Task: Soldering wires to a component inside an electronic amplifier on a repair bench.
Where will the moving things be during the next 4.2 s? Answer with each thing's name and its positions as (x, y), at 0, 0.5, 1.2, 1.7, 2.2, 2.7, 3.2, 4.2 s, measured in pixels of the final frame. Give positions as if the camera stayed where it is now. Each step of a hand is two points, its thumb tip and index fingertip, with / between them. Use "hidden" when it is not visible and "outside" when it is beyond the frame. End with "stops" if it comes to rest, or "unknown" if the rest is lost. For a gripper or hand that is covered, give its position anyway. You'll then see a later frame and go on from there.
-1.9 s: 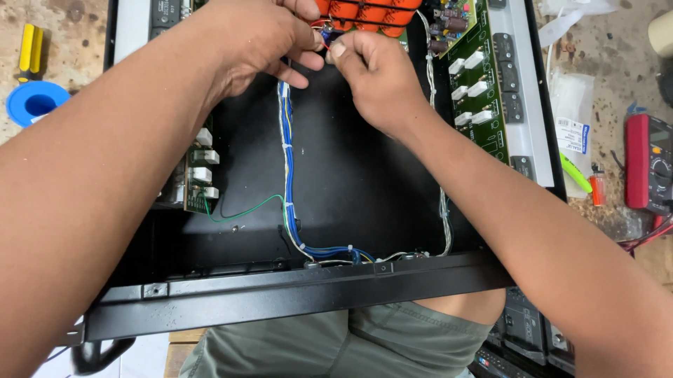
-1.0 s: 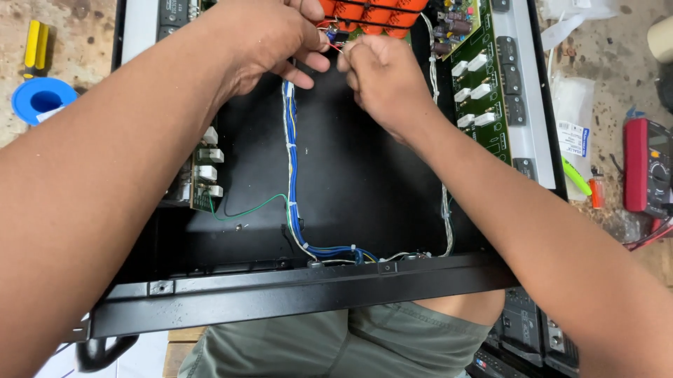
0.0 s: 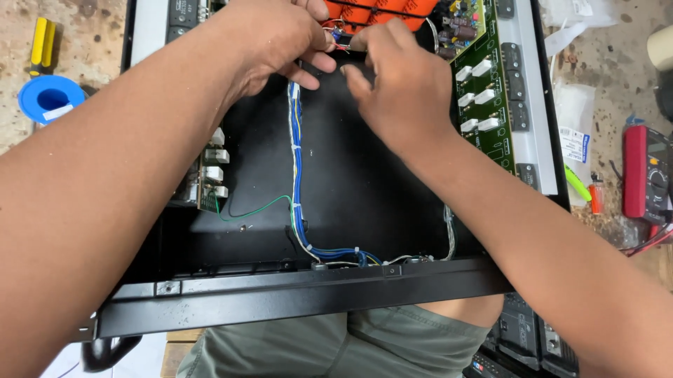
small blue component with red wires: (336, 37) (338, 34) (338, 36) (339, 40) (337, 38) (339, 41) (345, 72) (346, 83)
left hand: (323, 40)/(326, 19) (325, 42)/(327, 16) (329, 42)/(327, 19) (328, 43)/(328, 21) (328, 42)/(328, 19) (329, 46)/(328, 22) (335, 71)/(339, 58) outside
right hand: (351, 70)/(358, 46) (378, 44)/(370, 75) (353, 50)/(349, 60) (351, 71)/(360, 49) (353, 65)/(358, 58) (347, 61)/(358, 75) (418, 2)/(431, 43) outside/(457, 13)

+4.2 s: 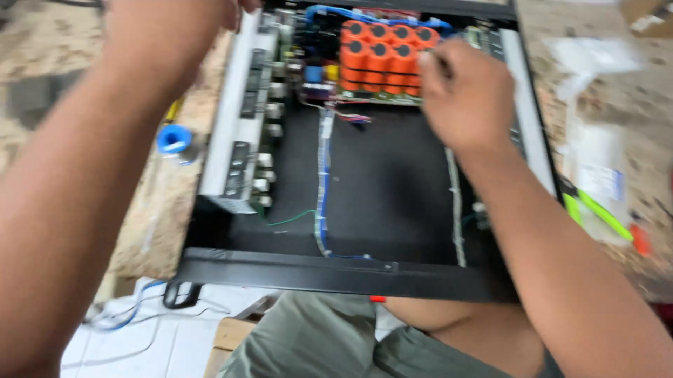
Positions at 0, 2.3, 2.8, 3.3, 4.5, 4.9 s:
orange-handled soldering iron: hidden (336, 353) (283, 362) (407, 338) (487, 85) (471, 90)
strand of solder wire: hidden hidden (189, 357) (226, 332) (356, 103) (349, 113)
left hand: (204, 50)/(219, 47) (203, 311)/(222, 327) (299, 316)/(320, 337) unknown
right hand: (430, 58)/(436, 68) (315, 374)/(305, 330) (323, 342)/(323, 350) (380, 361)/(357, 373) (535, 55)/(539, 87) (504, 64)/(508, 86)

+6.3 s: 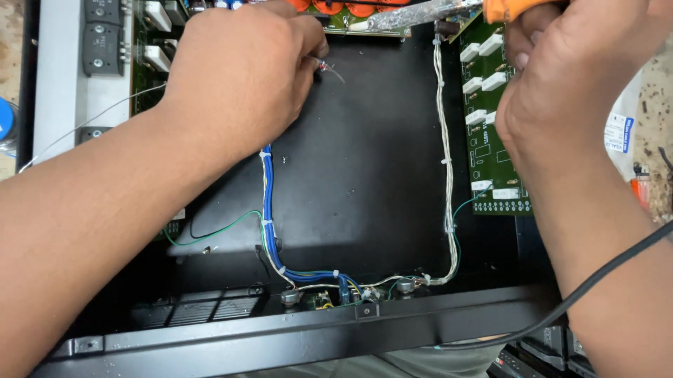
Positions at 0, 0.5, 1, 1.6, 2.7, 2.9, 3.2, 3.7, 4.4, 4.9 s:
orange-handled soldering iron: (501, 6) (506, 3) (500, 6) (494, 15) (447, 31) stops
strand of solder wire: (110, 108) (112, 105) (69, 127) (86, 113) stops
left hand: (303, 66)/(303, 61) (298, 65)/(290, 78) (279, 65)/(289, 90) (275, 52)/(261, 61) (278, 50)/(265, 67) (279, 50)/(263, 70) (280, 51)/(265, 64) (279, 50)/(264, 62) (284, 50)/(269, 61) (283, 51)/(274, 55)
right hand: outside/(592, 14) outside/(597, 3) outside outside/(586, 20) outside/(491, 25) outside outside outside/(540, 20) outside/(512, 17) outside

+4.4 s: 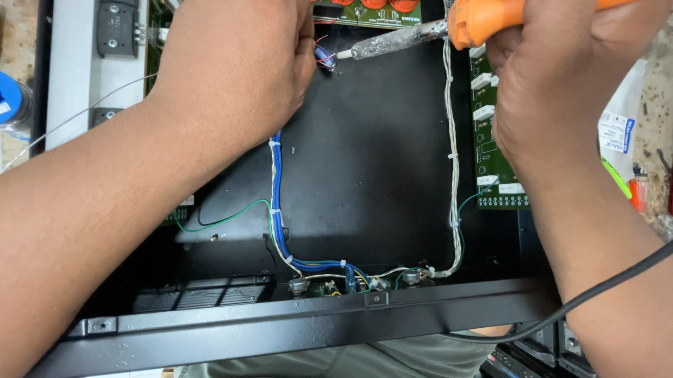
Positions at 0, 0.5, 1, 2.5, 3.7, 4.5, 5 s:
orange-handled soldering iron: (467, 22) (467, 23) (466, 22) (493, 20) outside outside outside
small blue component with red wires: (326, 58) (326, 58) (326, 58) (328, 62) (330, 57) (316, 54) (307, 42)
strand of solder wire: (105, 96) (104, 96) (108, 98) (118, 91) hidden (241, 134) (241, 134)
left hand: (299, 39)/(284, 50) (298, 40)/(289, 44) (297, 43)/(290, 50) (305, 69)/(302, 58) (316, 93)/(325, 3) (288, 46)/(299, 23) (274, 20)/(296, 29)
right hand: outside/(533, 12) outside outside outside/(596, 42) outside outside (322, 70)/outside

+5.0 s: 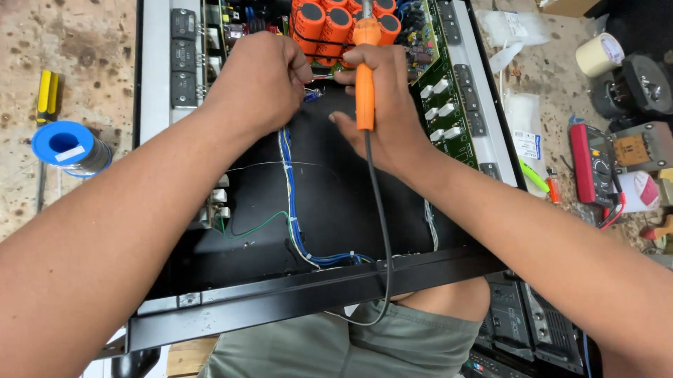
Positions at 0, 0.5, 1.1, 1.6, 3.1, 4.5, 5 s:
orange-handled soldering iron: (367, 31) (351, 28) (363, 20) (361, 35) (355, 36) (351, 43) (353, 47)
small blue component with red wires: (312, 94) (310, 93) (320, 78) (322, 75) (318, 76) (315, 76) (313, 74)
left hand: (289, 81)/(305, 86) (287, 81)/(304, 84) (302, 77)/(314, 80) (305, 82)/(314, 84) (295, 81)/(308, 91) (314, 88)/(320, 79) (317, 86)/(323, 74)
right hand: (333, 111)/(348, 59) (314, 101)/(334, 53) (322, 92)/(348, 37) (324, 87)/(350, 31) (320, 88)/(344, 33) (322, 85)/(338, 42) (316, 73)/(339, 45)

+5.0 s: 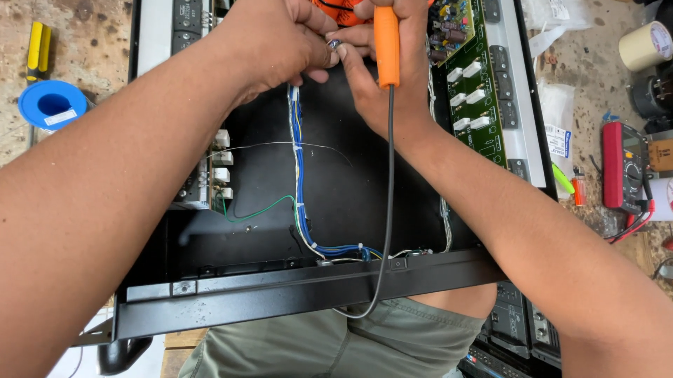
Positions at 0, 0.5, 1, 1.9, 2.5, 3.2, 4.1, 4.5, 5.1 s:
orange-handled soldering iron: (385, 13) (385, 23) (385, 32) (392, 34) (393, 33) (396, 29) (496, 64) (478, 113) (456, 111)
left hand: (338, 59)/(345, 45) (337, 54)/(344, 45) (333, 56)/(346, 46) (334, 47)/(344, 56) (334, 44)/(330, 58) (329, 52)/(326, 54) (334, 54)/(335, 40) stops
right hand: (338, 43)/(369, 9) (345, 46)/(371, 10) (343, 48)/(365, 21) (352, 37)/(366, 34) (349, 38)/(371, 33) (350, 40)/(377, 22) (528, 104)/(501, 86) (508, 133)/(482, 138) (486, 134)/(460, 136)

